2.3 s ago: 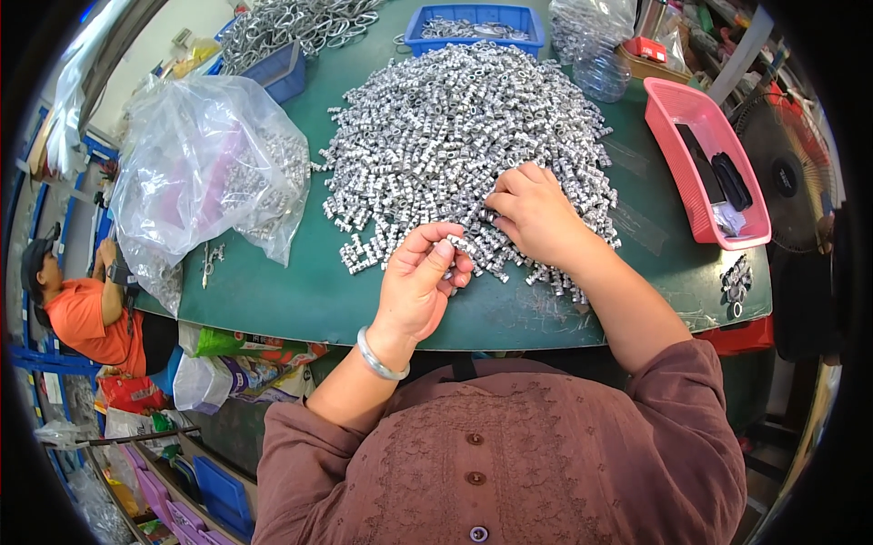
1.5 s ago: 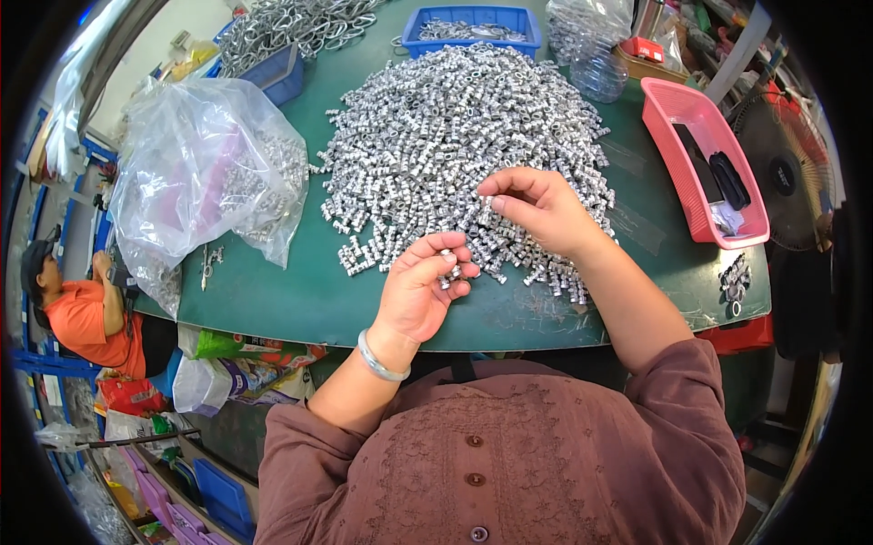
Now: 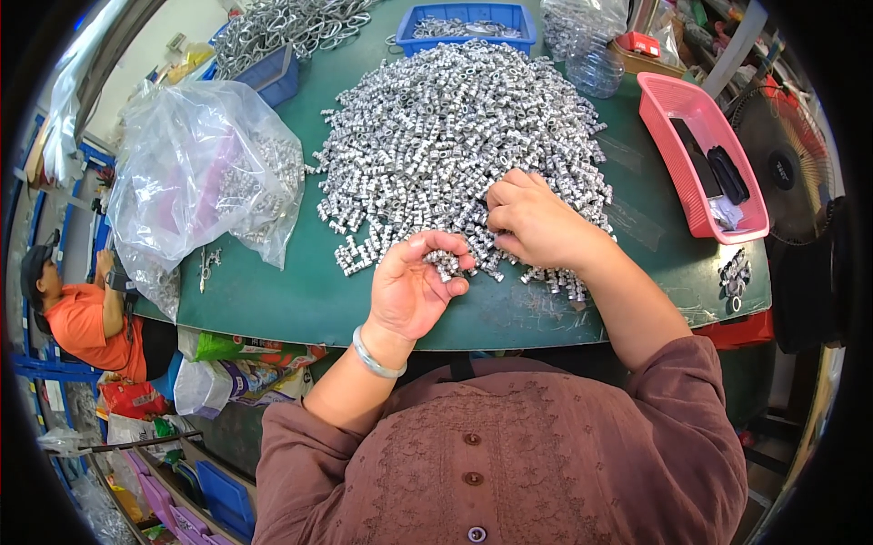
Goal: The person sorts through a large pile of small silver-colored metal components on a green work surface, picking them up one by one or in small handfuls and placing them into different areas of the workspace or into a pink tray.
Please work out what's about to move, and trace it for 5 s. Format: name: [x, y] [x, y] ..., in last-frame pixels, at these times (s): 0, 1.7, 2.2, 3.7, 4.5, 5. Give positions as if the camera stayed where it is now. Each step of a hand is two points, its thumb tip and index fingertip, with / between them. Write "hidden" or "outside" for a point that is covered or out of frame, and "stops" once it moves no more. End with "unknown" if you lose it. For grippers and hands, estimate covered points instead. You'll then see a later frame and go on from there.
right hand: [506, 240]/[500, 229] [479, 216]/[472, 207] [479, 227]/[486, 220] [484, 220]/[481, 213] [483, 230]/[473, 224] [481, 244]/[477, 235]

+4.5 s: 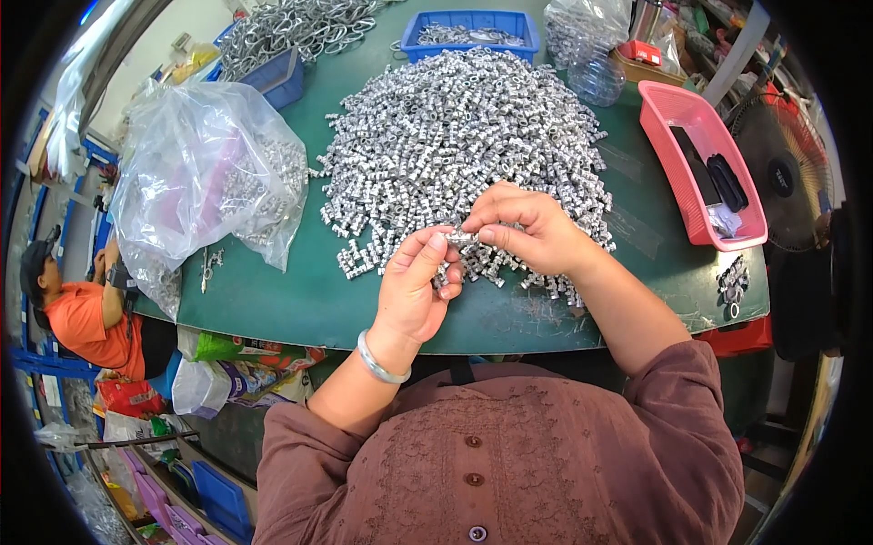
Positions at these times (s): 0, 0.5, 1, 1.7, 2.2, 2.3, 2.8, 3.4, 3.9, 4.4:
small silver metal fitting: [461, 238] [445, 240] [439, 240] hidden hidden hidden hidden hidden hidden hidden
small silver metal fitting: hidden hidden hidden [464, 237] [459, 242] [456, 242] [440, 246] hidden hidden hidden
left hand: [436, 239]/[447, 232] [425, 236]/[439, 238] [425, 236]/[437, 242] [435, 242]/[446, 237] [440, 237]/[452, 238] [437, 237]/[451, 238] [426, 238]/[440, 242] [421, 237]/[430, 239] [444, 246]/[453, 243] [431, 243]/[443, 238]
right hand: [484, 235]/[475, 230] [482, 250]/[478, 241] [484, 238]/[482, 231] [480, 237]/[473, 230] [482, 233]/[476, 225] [482, 234]/[478, 226] [487, 263]/[483, 252] [486, 252]/[482, 243] [480, 243]/[478, 232] [491, 230]/[486, 223]

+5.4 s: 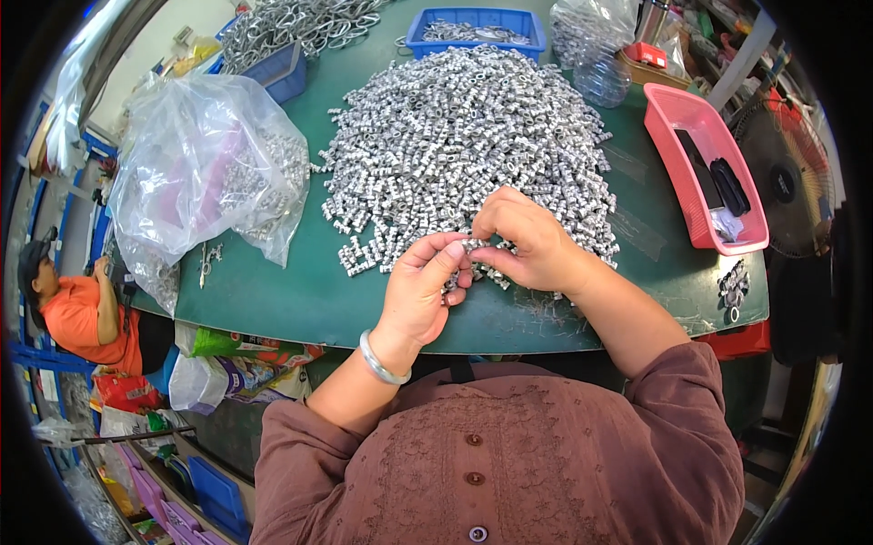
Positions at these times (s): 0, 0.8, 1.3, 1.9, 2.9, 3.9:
handful of small silver metal fittings: [450, 282] [421, 272] [427, 282] [447, 282] stops
left hand: [455, 246]/[462, 240] [405, 241]/[425, 243] [425, 248]/[427, 241] [445, 241]/[456, 244] [450, 247]/[449, 236] [450, 247]/[451, 236]
right hand: [481, 253]/[487, 238] [486, 234]/[479, 219] [475, 239]/[473, 229] [485, 230]/[479, 219] [479, 248]/[476, 235] [479, 242]/[474, 236]

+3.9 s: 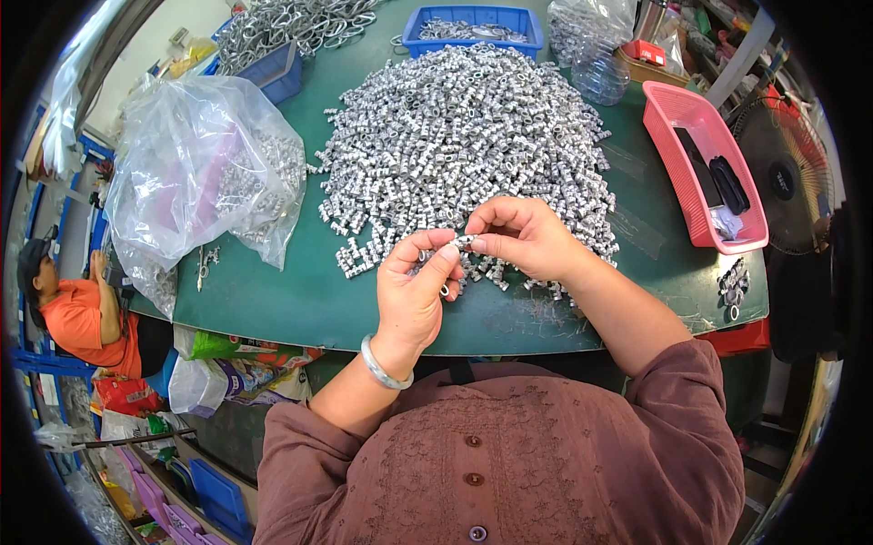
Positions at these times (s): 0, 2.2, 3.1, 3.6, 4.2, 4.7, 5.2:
handful of small silver metal fittings: [446, 289] [443, 282] [95, 188] hidden hidden hidden hidden
left hand: [448, 249]/[449, 237] [442, 241]/[450, 236] [76, 163]/[84, 158] [125, 152]/[136, 134] [447, 271]/[442, 250] [438, 246]/[442, 237] [425, 249]/[434, 242]
right hand: [477, 243]/[472, 237] [478, 241]/[475, 230] [481, 247]/[479, 239] [481, 241]/[476, 231] [477, 243]/[471, 241] [478, 247]/[475, 240] [484, 274]/[482, 257]

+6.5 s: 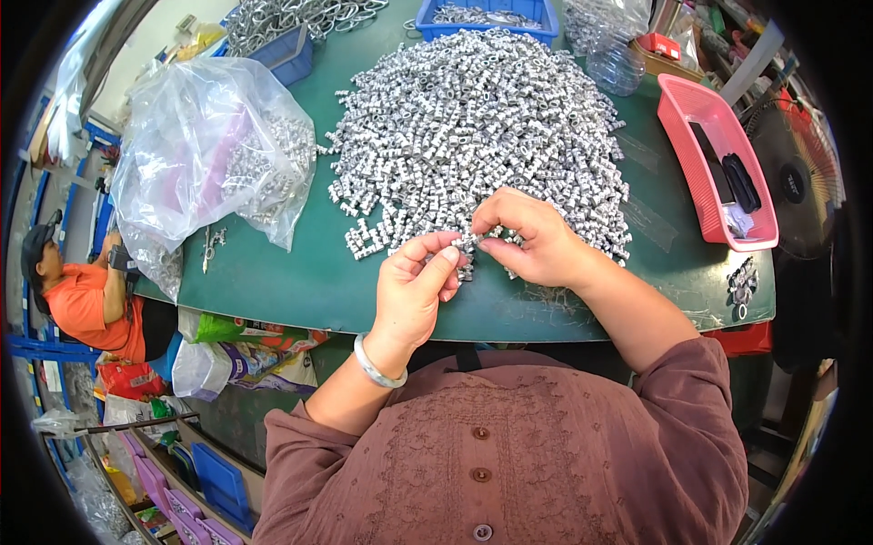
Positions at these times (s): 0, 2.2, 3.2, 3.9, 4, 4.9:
left hand: [452, 249]/[459, 237] [442, 241]/[451, 233] [418, 245]/[423, 239] [436, 251]/[434, 244] [436, 251]/[436, 243] [433, 236]/[446, 234]
right hand: [489, 243]/[483, 231] [483, 241]/[473, 216] [480, 255]/[481, 242] [483, 251]/[482, 245] [482, 245]/[481, 240] [488, 240]/[487, 223]

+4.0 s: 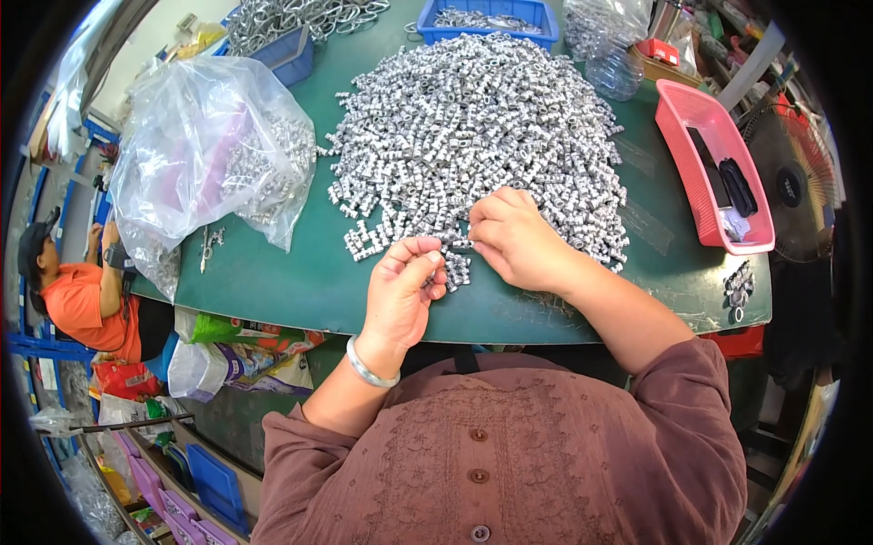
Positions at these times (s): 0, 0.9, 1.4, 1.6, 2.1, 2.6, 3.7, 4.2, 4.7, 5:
small silver metal fitting: hidden hidden hidden hidden hidden hidden hidden [455, 248] [435, 251] hidden
left hand: [436, 253]/[435, 245] [433, 238]/[446, 236] [424, 243]/[437, 238] [418, 245]/[431, 233] [450, 245]/[457, 245] [436, 245]/[447, 242] [429, 252]/[434, 245] [440, 246]/[449, 241] [420, 243]/[440, 242] [416, 245]/[435, 240]
right hand: [481, 248]/[480, 243] [487, 242]/[486, 225] [482, 250]/[483, 235] [482, 246]/[484, 231] [473, 257]/[468, 224] [481, 248]/[478, 233] [479, 244]/[486, 236] [473, 259]/[474, 241] [474, 244]/[481, 230] [474, 234]/[484, 227]

